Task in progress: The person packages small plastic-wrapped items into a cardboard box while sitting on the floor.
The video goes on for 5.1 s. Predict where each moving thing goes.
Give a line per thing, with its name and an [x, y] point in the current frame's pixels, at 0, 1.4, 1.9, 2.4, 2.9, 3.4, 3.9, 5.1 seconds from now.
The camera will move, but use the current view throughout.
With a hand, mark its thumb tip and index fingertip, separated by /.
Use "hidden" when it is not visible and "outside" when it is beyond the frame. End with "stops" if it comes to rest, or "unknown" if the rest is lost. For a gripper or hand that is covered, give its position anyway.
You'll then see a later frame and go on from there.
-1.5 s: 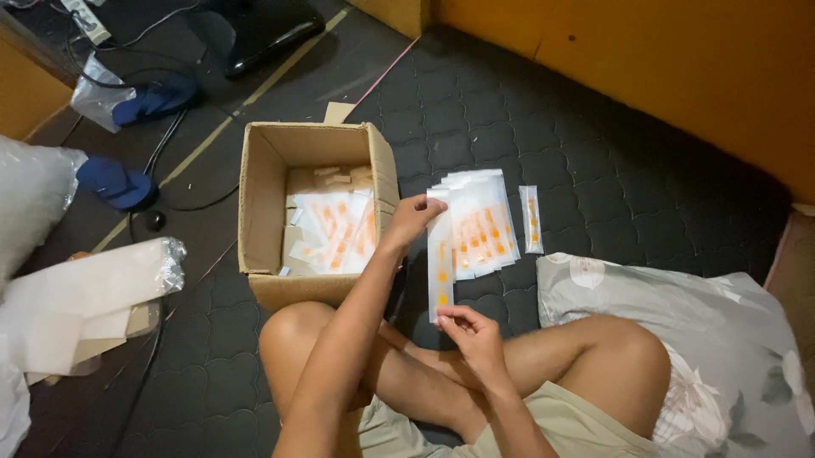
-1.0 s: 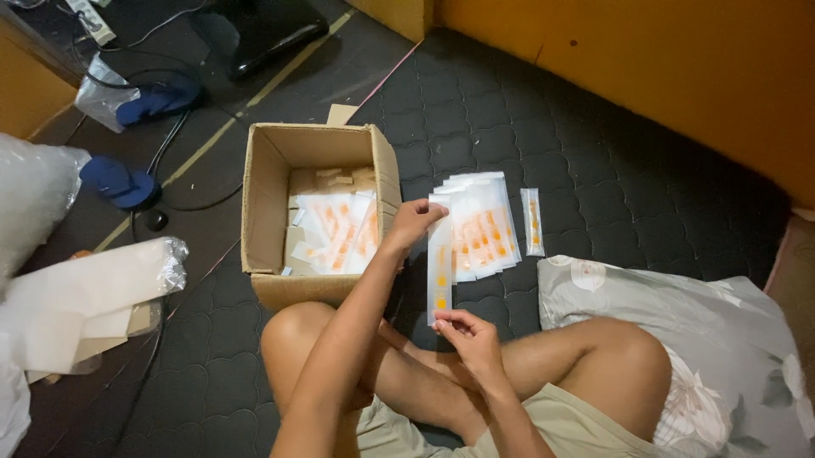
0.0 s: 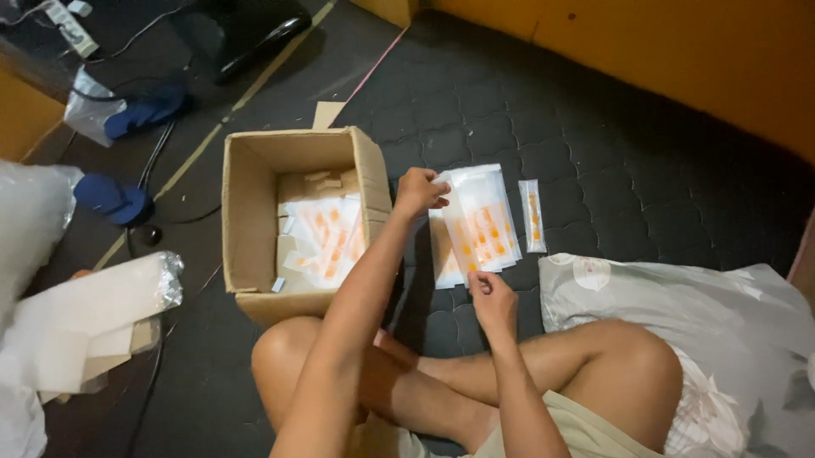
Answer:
translucent plastic sleeve with orange print: hidden hidden hidden [300, 258] [349, 226] [412, 295] [427, 298] [428, 290]
left hand: [444, 188]/[444, 187] [278, 238]/[282, 236] [304, 249]/[309, 244] [241, 201]/[272, 200] [289, 246]/[292, 238] [388, 296]/[388, 296] [360, 303]/[359, 304] [361, 290]/[362, 291]
right hand: [473, 274]/[473, 276] [304, 269]/[301, 271] [329, 265]/[334, 264] [278, 234]/[294, 233] [370, 197]/[382, 203] [393, 294]/[401, 296] [483, 290]/[489, 292] [488, 288]/[487, 287]

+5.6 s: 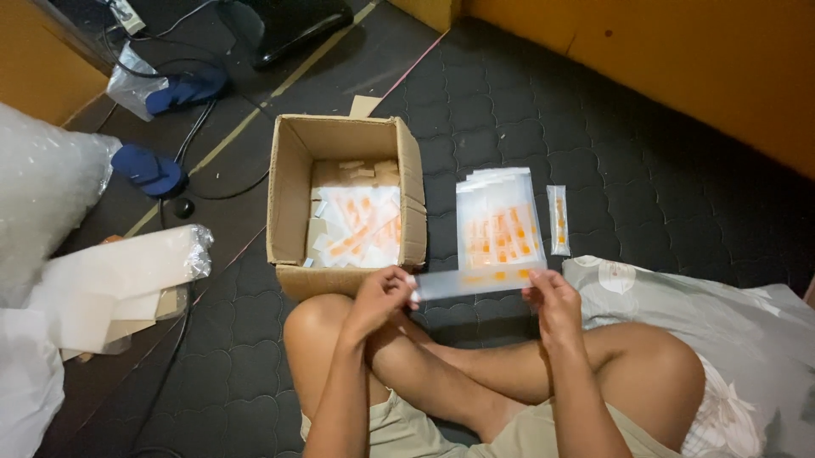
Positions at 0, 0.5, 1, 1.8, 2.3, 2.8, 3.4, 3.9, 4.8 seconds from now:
translucent plastic sleeve with orange print: [478, 280] [490, 303] [475, 301] [461, 298] [460, 298] [460, 298] [497, 282] [503, 301] [481, 275]
left hand: [414, 283]/[415, 282] [463, 301]/[472, 287] [467, 233]/[464, 235] [457, 231]/[456, 237] [455, 232]/[454, 239] [455, 233]/[455, 239] [436, 250]/[435, 253] [441, 291]/[439, 292] [415, 276]/[410, 278]
right hand: [533, 273]/[534, 273] [501, 258]/[501, 259] [476, 292]/[476, 286] [465, 344]/[465, 336] [463, 346]/[463, 337] [463, 346]/[462, 338] [541, 304]/[542, 304] [454, 289]/[457, 292] [522, 277]/[526, 276]

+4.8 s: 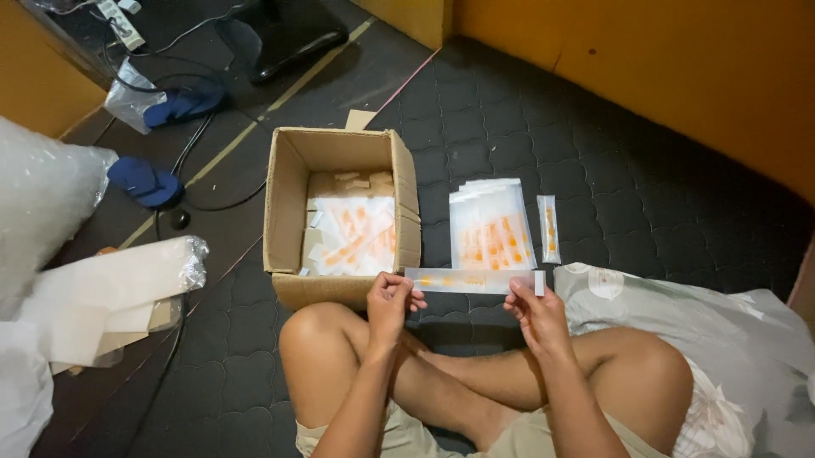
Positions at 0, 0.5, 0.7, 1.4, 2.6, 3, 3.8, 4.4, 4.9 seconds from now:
left hand: [410, 282]/[405, 284] [413, 280]/[409, 279] [412, 280]/[409, 279] [413, 281]/[409, 280] [454, 237]/[453, 243] [452, 225]/[452, 232] stops
right hand: [514, 283]/[517, 281] [518, 283]/[521, 281] [517, 282]/[520, 280] [517, 282]/[521, 281] [470, 307]/[473, 294] [469, 334]/[470, 325] [465, 336]/[468, 325] [462, 334]/[464, 328] [462, 335]/[464, 333]

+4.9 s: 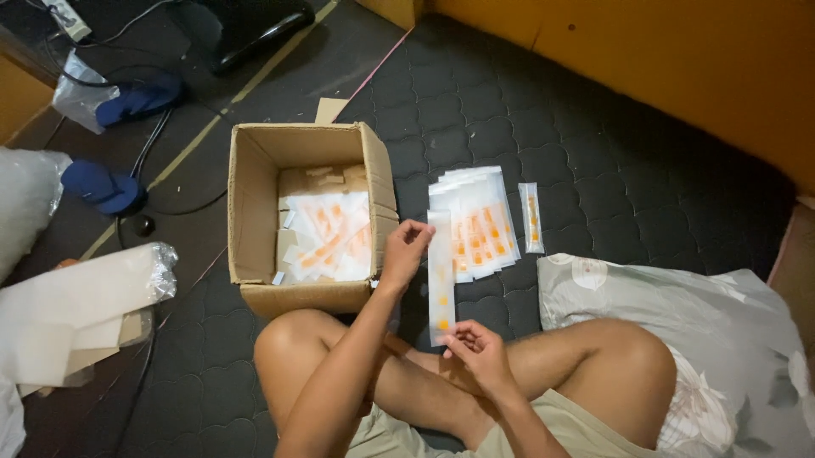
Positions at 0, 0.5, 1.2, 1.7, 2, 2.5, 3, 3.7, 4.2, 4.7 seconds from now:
translucent plastic sleeve with orange print: [441, 277] [458, 295] [450, 290] [443, 290] [442, 291] [442, 290] [442, 290] [480, 281] [460, 288] [466, 281]
left hand: [431, 227]/[431, 235] [438, 289]/[442, 258] [438, 214]/[437, 217] [438, 226]/[440, 229] [436, 228]/[437, 232] [438, 226]/[438, 231] [437, 227]/[438, 232] [420, 257]/[420, 261] [407, 290]/[404, 292] [402, 285]/[400, 287]
right hand: [445, 339]/[447, 336] [461, 290]/[464, 286] [468, 295]/[452, 293] [451, 339]/[446, 331] [449, 339]/[444, 332] [449, 338]/[445, 330] [449, 339]/[445, 332] [494, 309]/[499, 289] [450, 287]/[452, 288] [509, 278]/[512, 279]

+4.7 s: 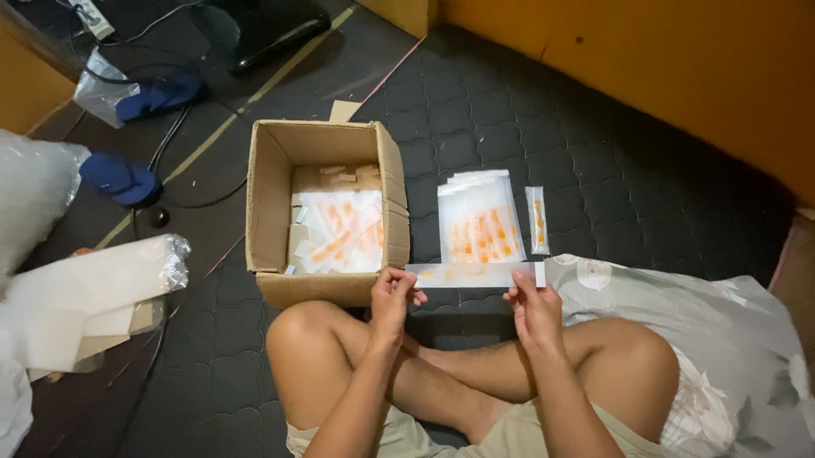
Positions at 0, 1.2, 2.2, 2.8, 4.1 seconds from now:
translucent plastic sleeve with orange print: [474, 275] [473, 276] [477, 295] [452, 278] [451, 279]
left hand: [412, 277]/[409, 279] [411, 276]/[408, 279] [475, 282]/[472, 275] [440, 226]/[439, 236] [439, 229]/[439, 236]
right hand: [516, 273]/[519, 274] [516, 276]/[519, 275] [473, 286]/[478, 276] [458, 322]/[458, 317] [455, 330]/[455, 324]

